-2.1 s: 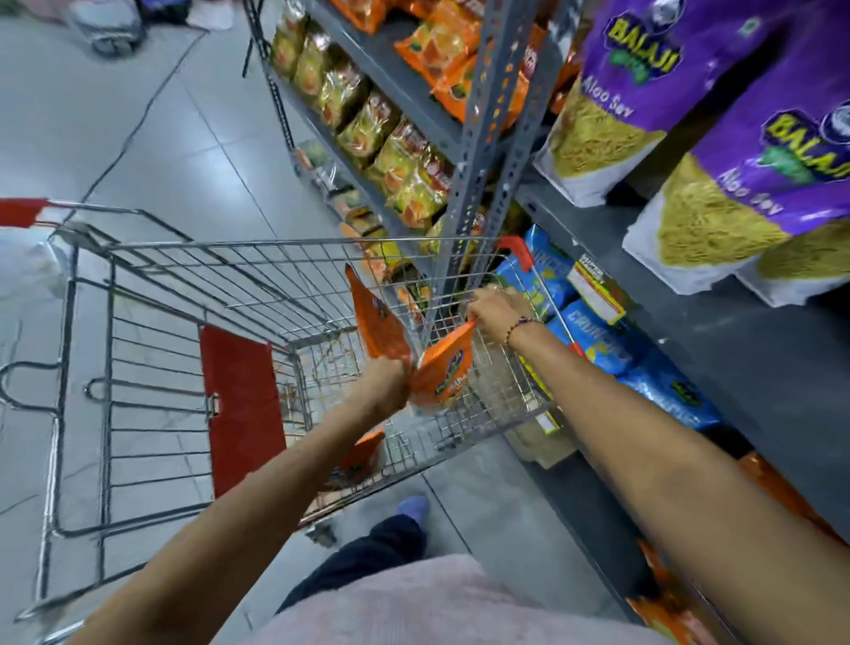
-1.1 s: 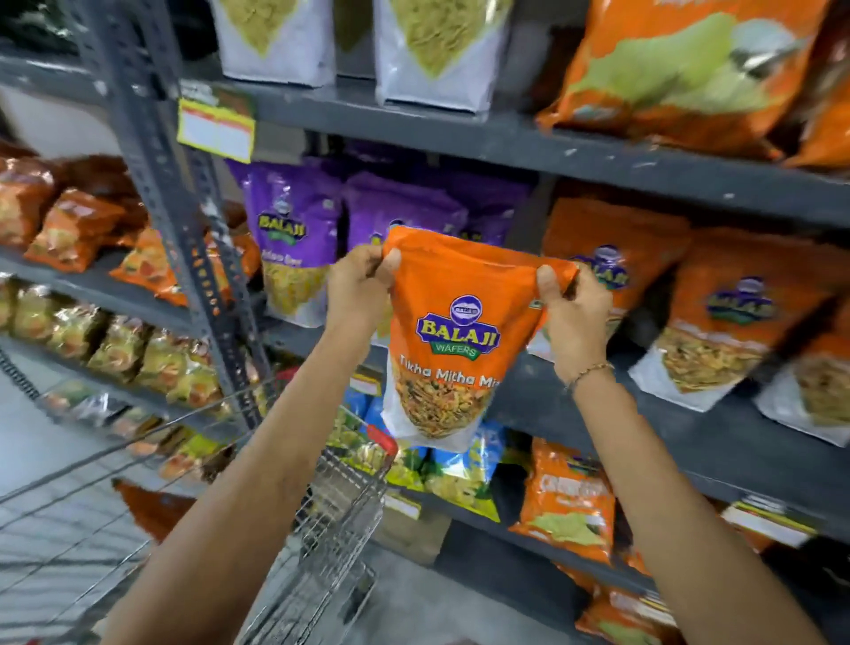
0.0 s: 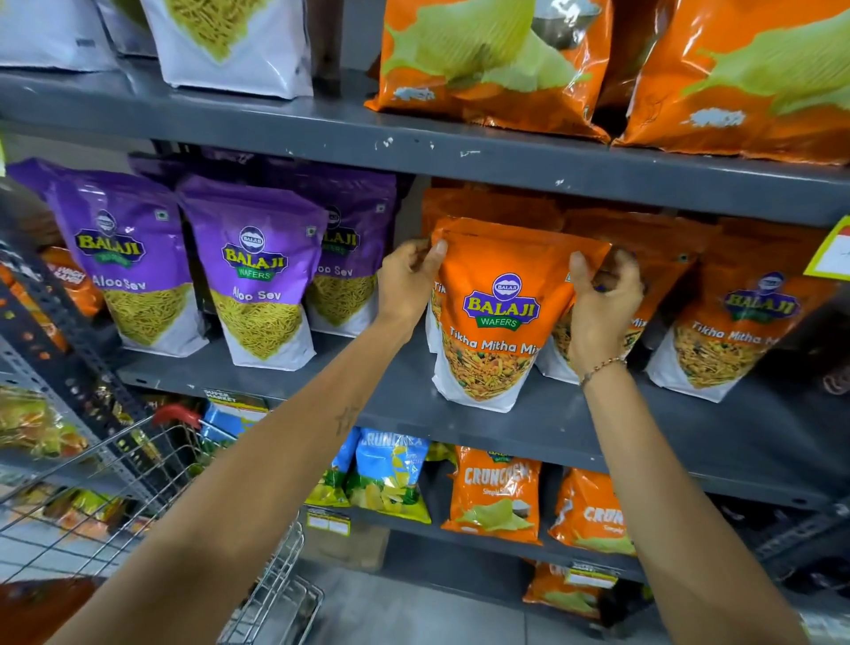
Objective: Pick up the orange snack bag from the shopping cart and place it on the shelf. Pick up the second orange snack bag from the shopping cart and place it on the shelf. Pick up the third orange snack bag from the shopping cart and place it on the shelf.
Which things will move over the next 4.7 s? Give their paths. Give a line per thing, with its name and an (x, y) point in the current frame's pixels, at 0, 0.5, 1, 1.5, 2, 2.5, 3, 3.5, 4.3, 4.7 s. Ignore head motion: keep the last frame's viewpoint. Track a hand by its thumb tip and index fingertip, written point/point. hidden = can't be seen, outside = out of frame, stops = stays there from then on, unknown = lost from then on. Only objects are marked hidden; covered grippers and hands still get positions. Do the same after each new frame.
orange Balaji Tikha Mitha Mix bag: (46, 609) (46, 609) (14, 616) (54, 626) (113, 492) (372, 407) (640, 393) (666, 351) (662, 339) (662, 339)
left hand: (444, 246)/(438, 249) (200, 416)/(206, 423) outside outside outside (290, 308)/(294, 314) (584, 288)/(578, 311) (632, 270)/(628, 286) (310, 411)/(319, 412) outside
right hand: (579, 252)/(593, 252) (273, 404)/(280, 405) outside/(43, 617) (83, 569)/(87, 574) (170, 432)/(172, 440) (462, 360)/(461, 372) (775, 321)/(769, 337) (781, 287)/(774, 299) (433, 402)/(439, 407) outside/(102, 644)

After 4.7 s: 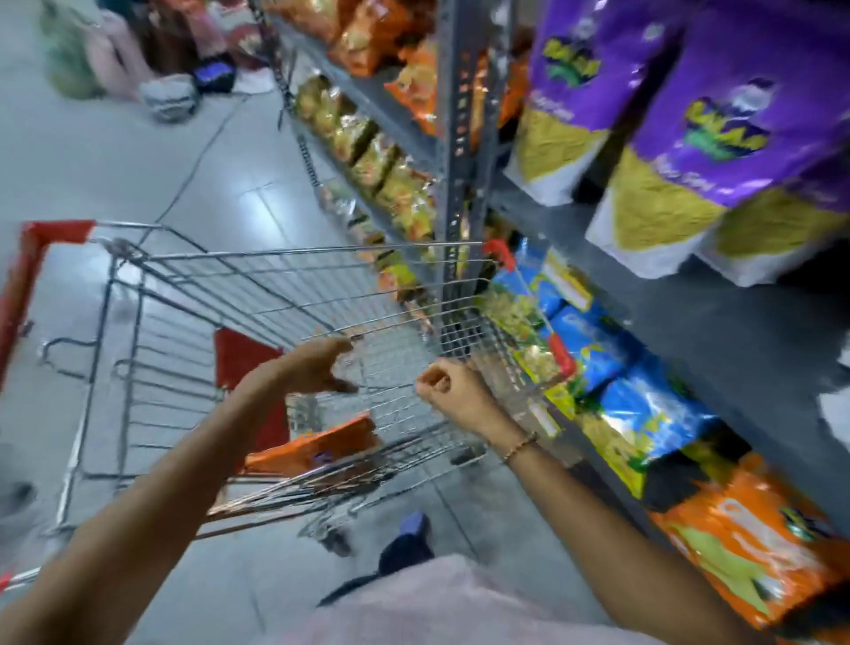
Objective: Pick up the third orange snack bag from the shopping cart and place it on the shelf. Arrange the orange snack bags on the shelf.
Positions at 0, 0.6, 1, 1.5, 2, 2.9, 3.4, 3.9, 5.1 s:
orange Balaji Tikha Mitha Mix bag: (838, 415) (838, 415) (838, 415) (838, 415) (838, 415) (838, 415) (838, 415) (838, 415) outside
orange Balaji Tikha Mitha Mix bag: (316, 450) (328, 437) (378, 342) (603, 294) outside hidden outside outside outside
left hand: (354, 390)/(352, 348) (270, 440)/(272, 435) (323, 305)/(324, 310) (585, 162)/(575, 183) outside unknown
right hand: (413, 387)/(419, 387) (359, 407)/(365, 405) (427, 329)/(435, 334) (754, 304)/(735, 325) unknown

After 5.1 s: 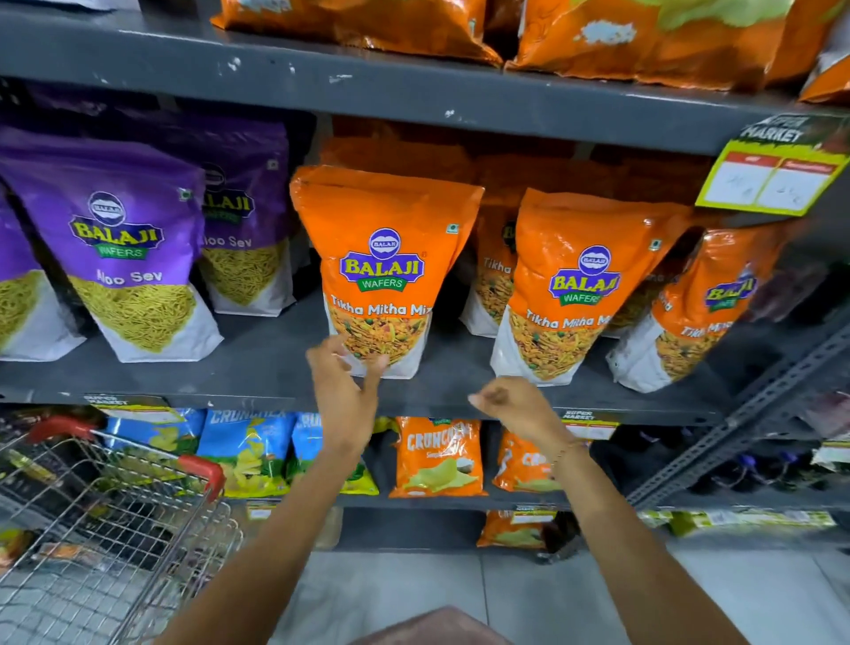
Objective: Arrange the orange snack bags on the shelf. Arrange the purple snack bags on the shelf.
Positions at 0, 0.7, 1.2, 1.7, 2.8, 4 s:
orange Balaji Tikha Mitha Mix bag: (580, 286) (544, 289) (522, 292) stops
orange Balaji Tikha Mitha Mix bag: (704, 306) (704, 306) (704, 306) (702, 300) (675, 295) hidden
purple Balaji Aloo Sev bag: (122, 253) (122, 253) (122, 253) (122, 253) (122, 253) (157, 252)
left hand: (387, 356)/(347, 337) (519, 362)/(483, 335) (515, 364)/(470, 332) (689, 388)/(632, 352) (626, 379)/(603, 350) (150, 337)/(138, 326)
right hand: (469, 395)/(479, 403) (537, 375)/(558, 346) (580, 372)/(584, 371) (702, 372)/(741, 322) (702, 367)/(705, 359) (191, 342)/(210, 311)

